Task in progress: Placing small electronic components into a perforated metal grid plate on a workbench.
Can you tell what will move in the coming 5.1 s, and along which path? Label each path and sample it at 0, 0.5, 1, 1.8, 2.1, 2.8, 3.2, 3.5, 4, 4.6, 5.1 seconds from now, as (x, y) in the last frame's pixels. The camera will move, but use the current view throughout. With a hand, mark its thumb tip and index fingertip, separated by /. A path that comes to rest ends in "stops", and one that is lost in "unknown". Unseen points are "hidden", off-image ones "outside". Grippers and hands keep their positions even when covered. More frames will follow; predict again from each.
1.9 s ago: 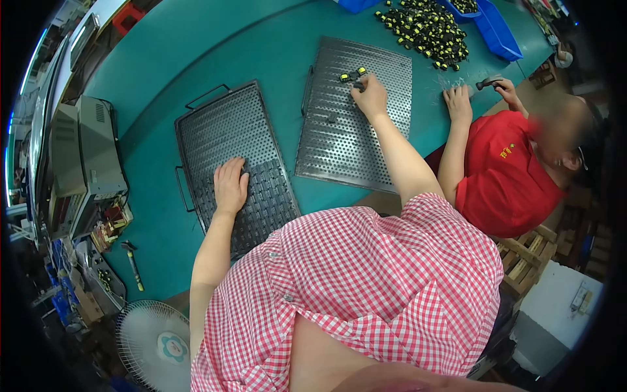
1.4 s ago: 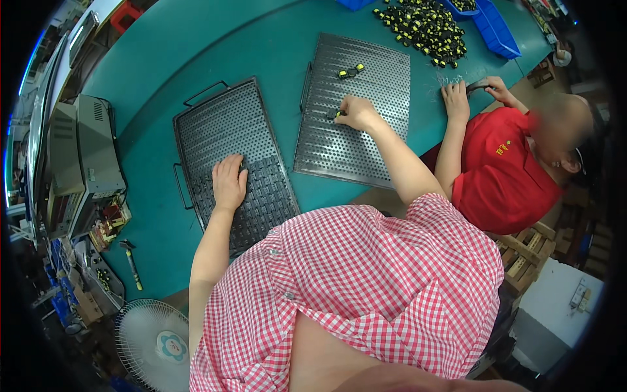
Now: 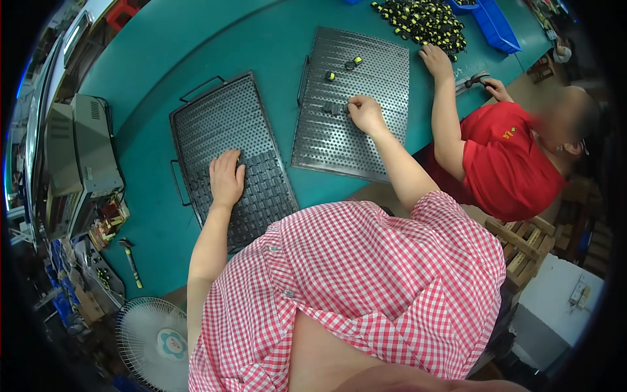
small black and yellow component: (327, 108) (327, 108) (326, 107) (273, 129) (244, 146) (248, 147) (247, 149) (248, 150) hidden hidden hidden
small black and yellow component: (336, 110) (336, 110) (334, 106) (282, 126) (251, 143) (256, 142) (255, 145) (256, 145) hidden hidden hidden
right hand: (350, 105)/(351, 101) (342, 109)/(346, 100) (329, 113)/(332, 100) (275, 136)/(272, 123) (249, 152)/(245, 141) (253, 148)/(251, 141) (255, 150)/(252, 144) (257, 151)/(254, 145) (257, 142)/(251, 134) (261, 141)/(260, 137) (330, 80)/(329, 69)

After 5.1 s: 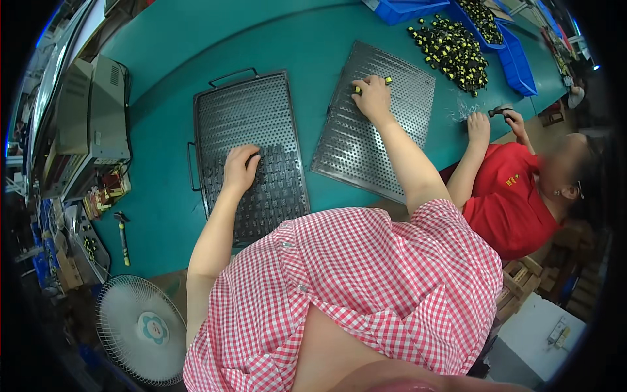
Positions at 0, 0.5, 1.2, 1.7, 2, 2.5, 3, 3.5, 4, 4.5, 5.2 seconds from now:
small black and yellow component: (358, 90) (360, 96) (347, 115) (336, 128) (336, 128) (336, 128) (336, 128) (336, 128) (336, 128) (343, 130) (330, 139)
small black and yellow component: (364, 86) (364, 86) (364, 86) (364, 86) (364, 86) (364, 88) (348, 127) (343, 132) (343, 132) (351, 132) (338, 139)
small black and yellow component: hidden hidden hidden (386, 100) (386, 100) (386, 100) (386, 100) (386, 100) (355, 135) (358, 134) (342, 140)
left hand: (256, 157)/(255, 149) (249, 159)/(248, 152) (235, 175)/(241, 161) (281, 299)/(294, 291) (307, 319)/(326, 310) (238, 217)/(240, 193) (244, 206)/(242, 180) (241, 202)/(239, 177) (237, 200)/(233, 175) stops
right hand: (358, 94)/(359, 84) (354, 102)/(357, 96) (348, 120)/(347, 110) (346, 120)/(347, 105) (359, 106)/(363, 96) (366, 95)/(365, 77) (350, 133)/(347, 120) (375, 107)/(385, 92) (356, 140)/(357, 128) (349, 141)/(355, 123) (331, 145)/(335, 130)

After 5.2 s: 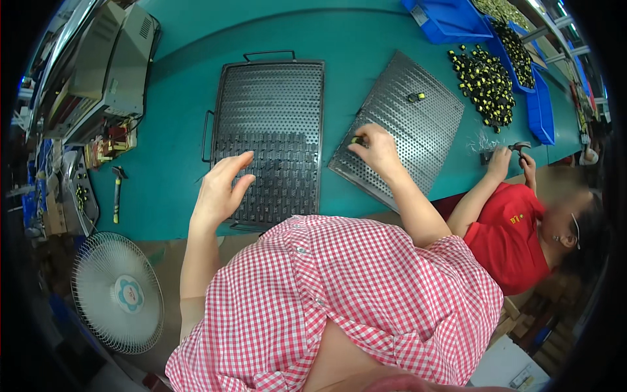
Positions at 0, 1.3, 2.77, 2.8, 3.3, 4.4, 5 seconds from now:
small black and yellow component: (355, 140) (363, 132) (363, 132) (363, 132) (364, 130) (298, 124) (295, 124)
small black and yellow component: (362, 142) (370, 136) (370, 136) (370, 136) (370, 134) (305, 122) (301, 124)
small black and yellow component: (366, 144) hidden (378, 140) (378, 140) (376, 139) (309, 122) (309, 118)
left hand: (251, 177)/(249, 155) (257, 174)/(255, 154) (254, 177)/(254, 156) (254, 177)/(254, 156) (258, 178)/(255, 157) (267, 151)/(267, 133) (279, 136)/(279, 121)
right hand: (353, 147)/(360, 133) (314, 139)/(312, 131) (372, 146)/(380, 136) (372, 146)/(380, 136) (364, 141)/(373, 124) (303, 127)/(301, 115) (299, 130)/(297, 119)

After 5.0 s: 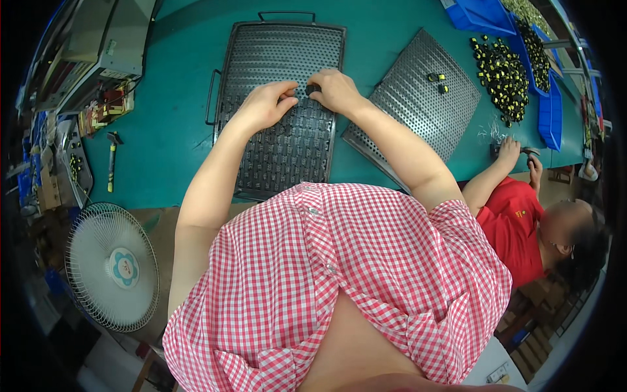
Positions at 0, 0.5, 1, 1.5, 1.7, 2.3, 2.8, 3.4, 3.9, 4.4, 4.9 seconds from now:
small black and yellow component: (315, 89) (317, 82) (328, 94) (325, 94) (325, 94) hidden hidden hidden hidden hidden hidden
small black and yellow component: (441, 77) (441, 77) (441, 77) (441, 77) (441, 77) (441, 77) (441, 77) (439, 77) (398, 104) (379, 126) (377, 125)
small black and yellow component: (432, 77) (432, 77) (432, 77) (432, 77) (432, 77) (432, 77) (432, 77) (431, 77) (393, 103) (374, 132) (367, 133)
small black and yellow component: (443, 89) (443, 89) (443, 89) (443, 89) (443, 89) (443, 89) (443, 89) (438, 83) (403, 109) (386, 137) (379, 138)
left hand: (293, 101)/(293, 84) (304, 89)/(304, 77) (320, 93)/(320, 88) (319, 93)/(320, 87) (315, 93)/(315, 87) (311, 94)/(312, 87) (310, 93)/(311, 87) (287, 96)/(288, 89) (295, 109)/(296, 101) (366, 135)/(376, 121) (359, 138)/(363, 128)
right hand: (313, 95)/(311, 84) (324, 85)/(322, 76) (335, 95)/(330, 89) (332, 100)/(331, 93) (332, 99)/(332, 92) (322, 95)/(322, 90) (325, 95)/(325, 90) (430, 78)/(440, 70) (397, 108)/(399, 97) (380, 142)/(392, 121) (375, 141)/(379, 135)

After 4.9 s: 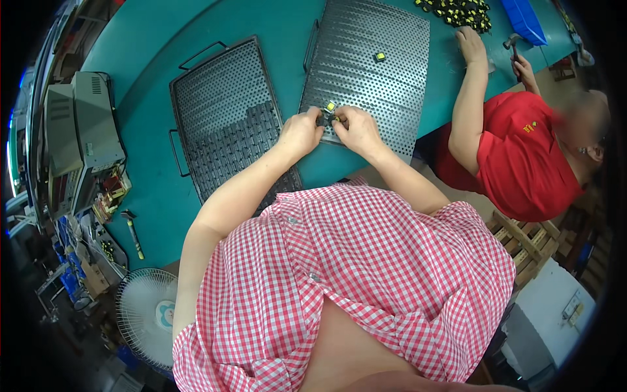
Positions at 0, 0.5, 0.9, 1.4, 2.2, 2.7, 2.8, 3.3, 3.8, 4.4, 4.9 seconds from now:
small black and yellow component: (331, 106) (332, 107) (336, 100) (339, 116) hidden hidden hidden hidden hidden hidden hidden
small black and yellow component: (322, 120) (320, 120) (318, 122) (322, 123) (334, 122) (344, 118) (339, 118) (234, 108) (238, 111) stops
small black and yellow component: (334, 119) (329, 121) (326, 123) (330, 121) (339, 120) (292, 113) (283, 111) (240, 107) (246, 111) stops
small black and yellow component: (380, 57) (380, 57) (380, 57) (380, 57) (386, 70) (381, 90) (378, 92) stops
left hand: (320, 127)/(319, 116) (321, 129)/(315, 118) (321, 130)/(315, 120) (319, 131)/(315, 118) (340, 131)/(337, 109) (341, 125)/(342, 112) (337, 125)/(338, 111) (237, 112)/(238, 99) (241, 116)/(245, 103) (237, 117)/(238, 108) (242, 109)/(242, 102)
right hand: (336, 123)/(338, 115) (336, 116)/(341, 109) (330, 106)/(336, 97) (345, 118)/(344, 105) (378, 70)/(381, 64) (375, 93)/(378, 82) (374, 93)/(376, 82) (370, 92)/(374, 84) stops

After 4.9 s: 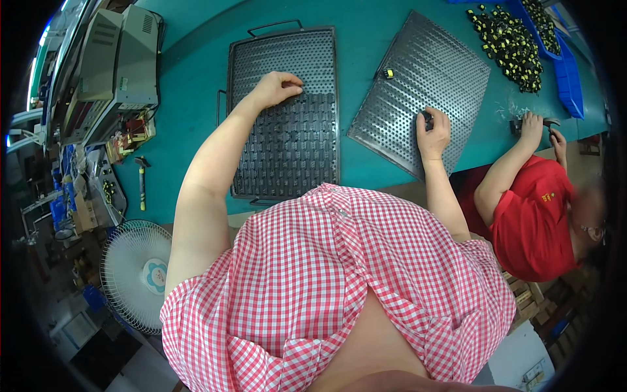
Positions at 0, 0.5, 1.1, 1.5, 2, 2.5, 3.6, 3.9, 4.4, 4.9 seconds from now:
small black and yellow component: (427, 120) (427, 120) (389, 116) (378, 118) (380, 125) (384, 131) (273, 96) (272, 99) (270, 100) hidden
small black and yellow component: (387, 74) (387, 74) (387, 74) (392, 80) (397, 132) (389, 132) hidden hidden hidden hidden
left hand: (299, 92)/(299, 86) (300, 95)/(299, 92) (353, 125)/(354, 112) (373, 124)/(381, 107) (374, 132)/(379, 117) (378, 138)/(385, 121) (273, 104)/(275, 91) (275, 102)/(275, 94) (270, 100)/(271, 91) (268, 102)/(270, 95)
right hand: (423, 114)/(428, 109) (422, 116)/(427, 111) (381, 114)/(388, 97) (393, 85)/(389, 72) (393, 134)/(395, 122) (391, 136)/(391, 121) (399, 130)/(400, 121) (400, 130)/(399, 121) (404, 117)/(404, 109) (406, 98)/(406, 92)

